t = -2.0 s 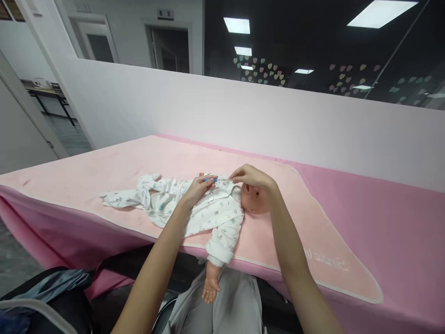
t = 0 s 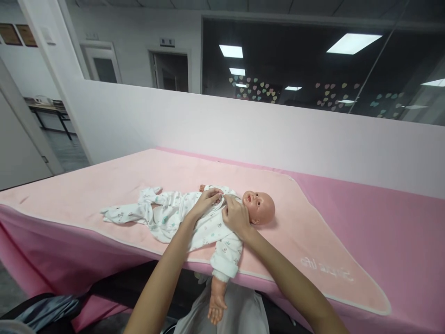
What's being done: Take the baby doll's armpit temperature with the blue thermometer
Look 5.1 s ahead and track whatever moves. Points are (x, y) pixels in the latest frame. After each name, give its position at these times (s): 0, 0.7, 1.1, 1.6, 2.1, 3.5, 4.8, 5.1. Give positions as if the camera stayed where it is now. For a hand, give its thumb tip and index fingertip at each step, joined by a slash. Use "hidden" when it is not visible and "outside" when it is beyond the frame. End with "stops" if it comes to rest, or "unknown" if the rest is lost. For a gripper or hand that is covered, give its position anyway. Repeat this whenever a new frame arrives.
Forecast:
left hand: (224, 194)/(224, 194) (226, 200)/(228, 200) (226, 204)/(230, 203) (227, 206)/(230, 205) (223, 206)/(225, 203) (213, 213)/(217, 209) (214, 213)/(214, 212) (214, 211)/(214, 212)
right hand: (226, 206)/(223, 197) (227, 205)/(223, 204) (227, 206)/(223, 208) (231, 207)/(229, 200) (234, 203)/(230, 198) (219, 209)/(218, 213) stops

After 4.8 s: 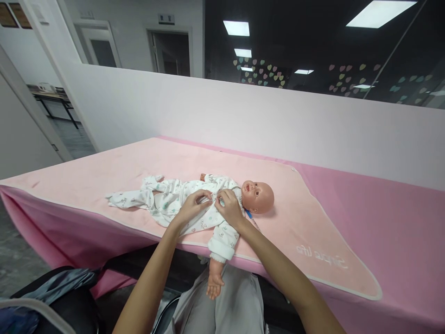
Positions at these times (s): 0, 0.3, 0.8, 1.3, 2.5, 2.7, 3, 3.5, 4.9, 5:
left hand: (213, 201)/(212, 200) (213, 199)/(213, 200) (212, 202)/(214, 200) (209, 197)/(211, 198) (197, 208)/(199, 202) (197, 208)/(198, 201) (196, 208)/(198, 202) (192, 209)/(197, 204) (198, 206)/(201, 205) (197, 207)/(200, 205)
right hand: (219, 198)/(217, 201) (218, 198)/(216, 200) (217, 198)/(216, 200) (214, 199)/(215, 196) (200, 203)/(198, 205) (201, 202)/(199, 205) (201, 202)/(201, 205) (202, 202)/(203, 205) (211, 208)/(207, 205) (219, 212)/(214, 208)

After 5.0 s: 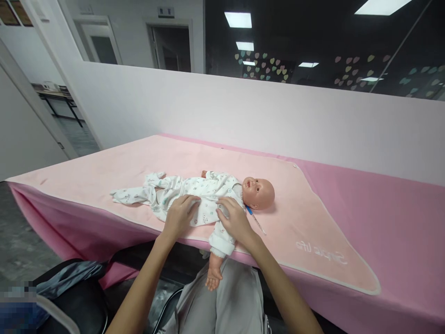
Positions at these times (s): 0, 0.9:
blue and white thermometer: (254, 217) (251, 170)
left hand: (198, 203)/(200, 202) (208, 182)/(208, 183)
right hand: (219, 209)/(214, 204) (268, 150)/(272, 162)

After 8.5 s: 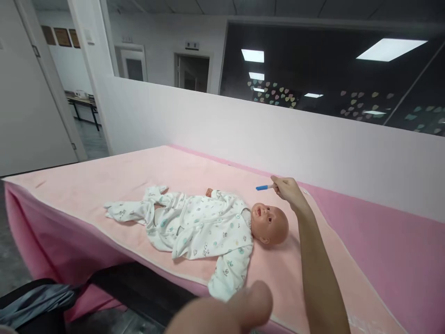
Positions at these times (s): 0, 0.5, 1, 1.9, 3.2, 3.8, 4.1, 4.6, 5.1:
blue and white thermometer: (268, 186) (284, 175) (271, 190) (278, 248) (267, 263) stops
right hand: (271, 177)/(280, 191) (279, 173)/(289, 189) (282, 174)/(289, 189) (302, 231)/(310, 254) (236, 217)/(231, 216) (237, 218)/(234, 217) (239, 220)/(232, 218) (236, 225)/(227, 220) (220, 224)/(215, 222)

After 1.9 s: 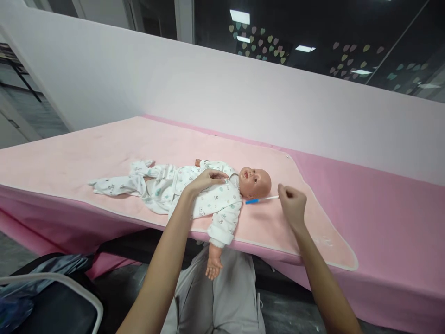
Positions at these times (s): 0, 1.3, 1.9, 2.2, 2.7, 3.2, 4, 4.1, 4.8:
blue and white thermometer: (261, 199) (253, 211) stops
left hand: (227, 183)/(229, 179) (223, 178)/(220, 176) (222, 180)/(219, 178) (214, 171)/(212, 169) (213, 189)/(215, 189) (208, 184)/(208, 179) (208, 184)/(208, 182) stops
right hand: (281, 185)/(286, 201) (225, 181)/(220, 180) (226, 181)/(223, 181) (228, 183)/(222, 182) (225, 187)/(217, 184) (211, 188)/(207, 187) (213, 187)/(211, 182) (213, 188)/(210, 182) (211, 187)/(209, 185)

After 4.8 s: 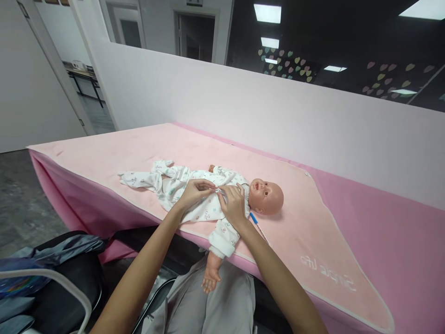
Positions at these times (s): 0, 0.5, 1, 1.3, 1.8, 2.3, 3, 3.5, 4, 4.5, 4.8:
left hand: (217, 190)/(215, 188) (209, 182)/(210, 181) (202, 196)/(203, 197) (198, 189)/(199, 190) (207, 199)/(206, 193) (204, 196)/(205, 195) (201, 197)/(204, 195) (204, 200)/(202, 198) (202, 199)/(201, 198) stops
right hand: (220, 192)/(218, 191) (223, 193)/(221, 193) (224, 195)/(222, 197) (222, 195)/(221, 197) (223, 195)/(221, 197) (222, 195)/(221, 196) (222, 194)/(221, 197) (222, 194)/(221, 196) (222, 194)/(221, 196) (222, 195)/(221, 196) (228, 205)/(225, 200)

